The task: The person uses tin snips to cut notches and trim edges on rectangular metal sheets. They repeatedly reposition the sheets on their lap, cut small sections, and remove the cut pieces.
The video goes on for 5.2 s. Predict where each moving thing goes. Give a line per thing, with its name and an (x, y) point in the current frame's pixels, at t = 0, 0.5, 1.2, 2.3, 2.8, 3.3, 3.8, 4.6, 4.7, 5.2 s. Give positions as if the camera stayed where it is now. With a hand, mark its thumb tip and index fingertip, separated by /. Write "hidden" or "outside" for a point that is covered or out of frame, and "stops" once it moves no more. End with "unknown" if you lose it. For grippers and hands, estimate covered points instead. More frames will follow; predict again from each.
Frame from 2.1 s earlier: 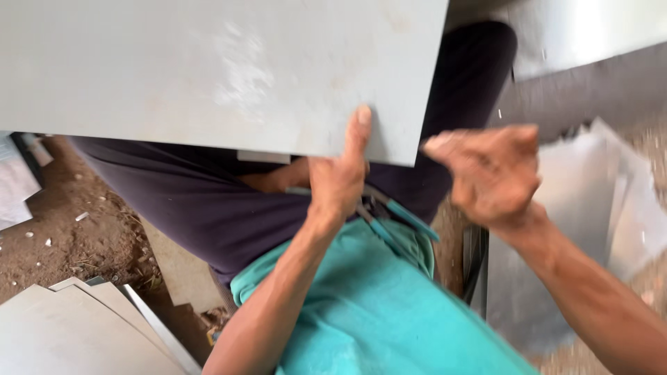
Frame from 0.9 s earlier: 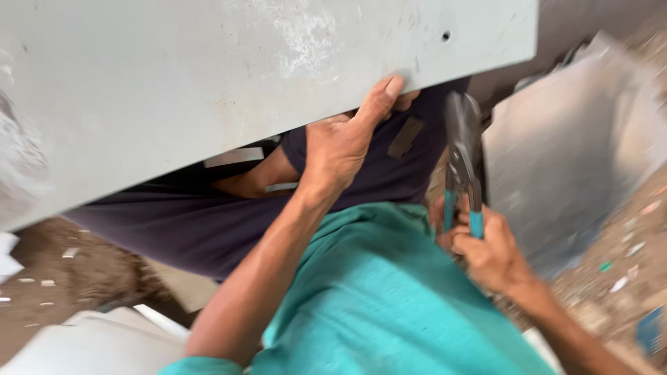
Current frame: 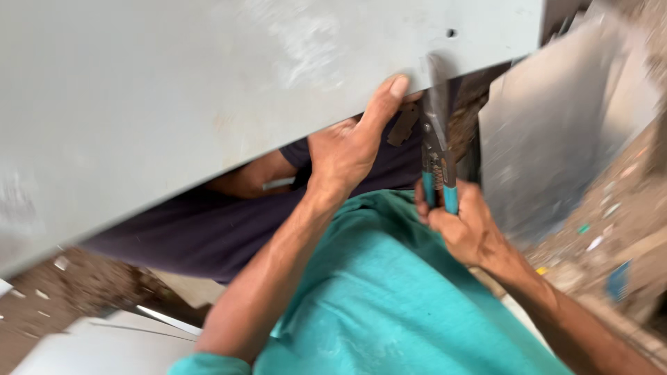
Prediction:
tin snips with teal handles: (438, 141) (400, 184) (280, 178) (266, 180) (257, 172) (221, 163) (335, 157) (133, 172) (130, 161) (135, 136)
grey-painted metal sheet: (229, 89) (118, 113) (78, 100) (49, 75) (17, 53) outside outside outside outside outside
narrow metal offcut with blue patch: hidden hidden hidden hidden (148, 180) (106, 190) (67, 193) hidden hidden hidden
left hand: (407, 91)/(403, 86) (74, 211)/(80, 187) (130, 203)/(143, 199) (133, 199)/(152, 200) (148, 200)/(161, 201) (109, 206)/(124, 204) (51, 215)/(86, 194) outside outside outside
right hand: (440, 222)/(427, 215) (447, 207)/(446, 209) (374, 233)/(359, 191) (345, 225)/(346, 218) (336, 218)/(340, 207) (316, 201)/(318, 196) (392, 182)/(395, 177) (261, 184)/(246, 163) (257, 168)/(244, 149) (258, 115)/(258, 115)

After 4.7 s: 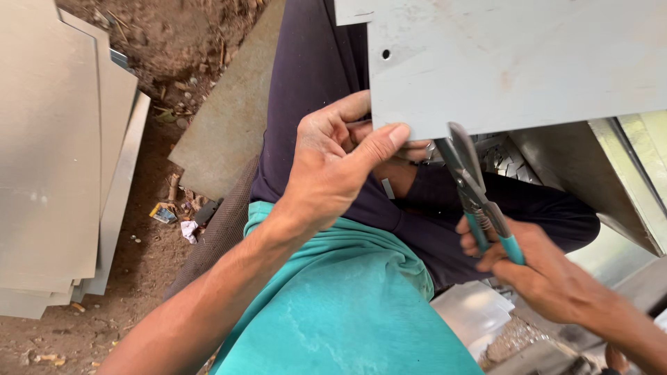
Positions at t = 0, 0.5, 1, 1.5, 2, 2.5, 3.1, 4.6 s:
tin snips with teal handles: (477, 194) (502, 176) (586, 264) (574, 275) (577, 280) (586, 282) (592, 249) (527, 179)
grey-painted metal sheet: (511, 63) (512, 71) (503, 106) (524, 133) (518, 145) (511, 137) (555, 89) (452, 75)
left hand: (401, 132)/(410, 98) (410, 127)/(413, 105) (520, 208)/(508, 202) (571, 235)/(559, 227) (570, 246)/(555, 238) (561, 251)/(548, 248) (518, 161)/(508, 151) (495, 150)/(495, 137)
right hand: (500, 269)/(468, 232) (533, 249)/(527, 245) (496, 324)/(474, 285) (472, 317)/(469, 270) (473, 303)/(469, 285) (465, 288)/(463, 273) (492, 284)/(479, 274) (465, 270)/(453, 246)

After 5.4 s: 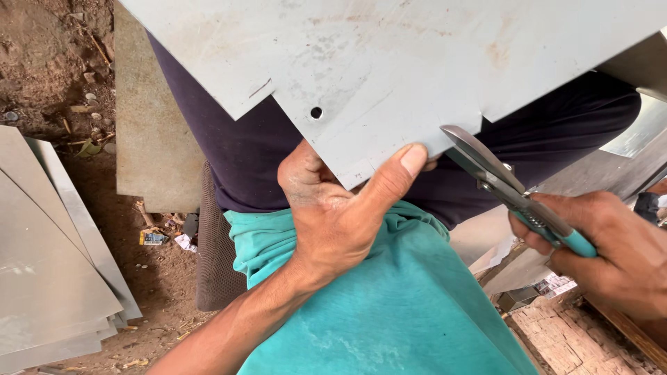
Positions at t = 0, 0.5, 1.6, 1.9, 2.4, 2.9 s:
tin snips with teal handles: (511, 193) (456, 212) (437, 233) (468, 290) outside outside
grey-painted metal sheet: (386, 63) (384, 67) (425, 75) outside outside hidden
left hand: (409, 156)/(402, 144) (421, 160)/(410, 153) (381, 178)/(355, 118) (196, 54)/(193, 4) (364, 146)/(355, 86) unknown
right hand: (557, 259)/(535, 239) (441, 302)/(423, 255) (442, 273)/(426, 255) (440, 249)/(435, 237) (467, 188)/(463, 141) outside

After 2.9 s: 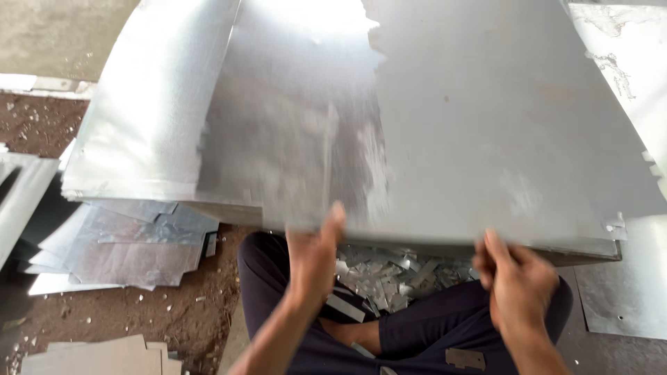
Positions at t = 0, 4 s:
grey-painted metal sheet: (417, 120) (375, 14)
left hand: (337, 213)/(334, 225) outside

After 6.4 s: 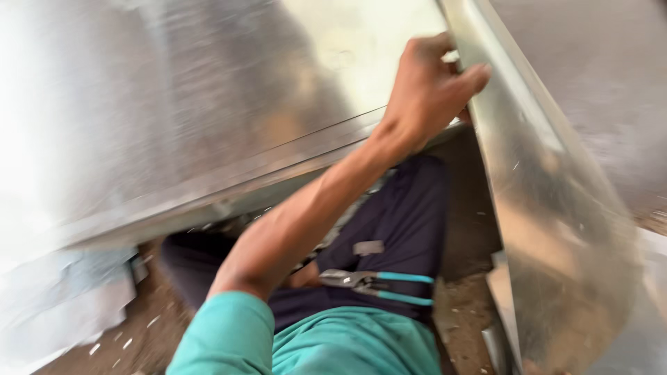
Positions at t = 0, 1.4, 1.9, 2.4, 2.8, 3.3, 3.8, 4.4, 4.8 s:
shiny bare metal sheet: (552, 198) (274, 144) (307, 157) (322, 163) (311, 164) (317, 162) (315, 171) stops
small notched metal marking gauge: (368, 248) (368, 248) (498, 223) (498, 188) (509, 194) (520, 201) (478, 199) (465, 209) (458, 215)
left hand: (475, 76)/(471, 76) (310, 234)/(305, 204) (374, 198)/(436, 165) (394, 180)/(448, 160) (389, 183)/(436, 155) (387, 180)/(438, 160) (388, 183)/(441, 161) (393, 186)/(442, 162) (418, 228)/(413, 210)
right hand: (559, 348)/(555, 346) (392, 255)/(397, 239) (496, 235)/(509, 220) (489, 193)/(498, 188) (433, 192)/(428, 203) (523, 219)/(510, 203) (473, 205)/(480, 197) (443, 188)/(453, 185) (445, 266)/(455, 241)

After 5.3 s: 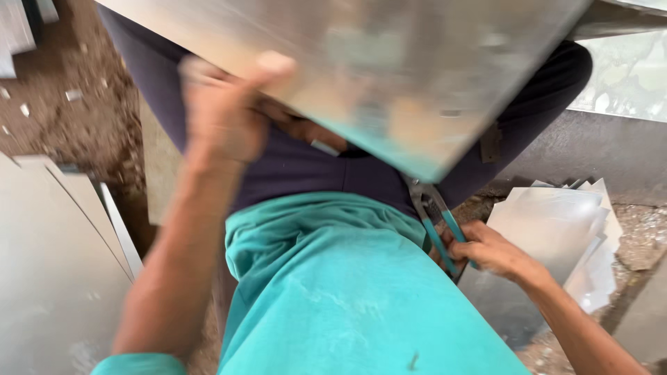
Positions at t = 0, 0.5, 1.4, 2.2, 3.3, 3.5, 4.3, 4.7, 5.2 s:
tin snips with teal handles: (436, 221) (503, 172) (438, 137) (404, 174) (415, 163) (415, 157) (421, 187) (431, 148) (474, 167)
shiny bare metal sheet: (375, 63) (318, 56) (302, 66) (341, 35) (353, 23) (347, 19) outside outside outside
left hand: (277, 67)/(276, 59) (305, 127)/(309, 103) (284, 98)/(268, 67) (420, 87)/(422, 78) (429, 108)/(423, 104) (434, 107)/(430, 101) (482, 122)/(513, 95) (473, 51)/(503, 40) (417, 58)/(418, 60)
right hand: (446, 248)/(438, 241) (451, 224)/(438, 210) (448, 181)/(442, 176) (393, 227)/(382, 179) (408, 191)/(400, 174) (410, 182)/(402, 172) (418, 215)/(413, 211) (431, 201)/(421, 196) (448, 203)/(439, 191)

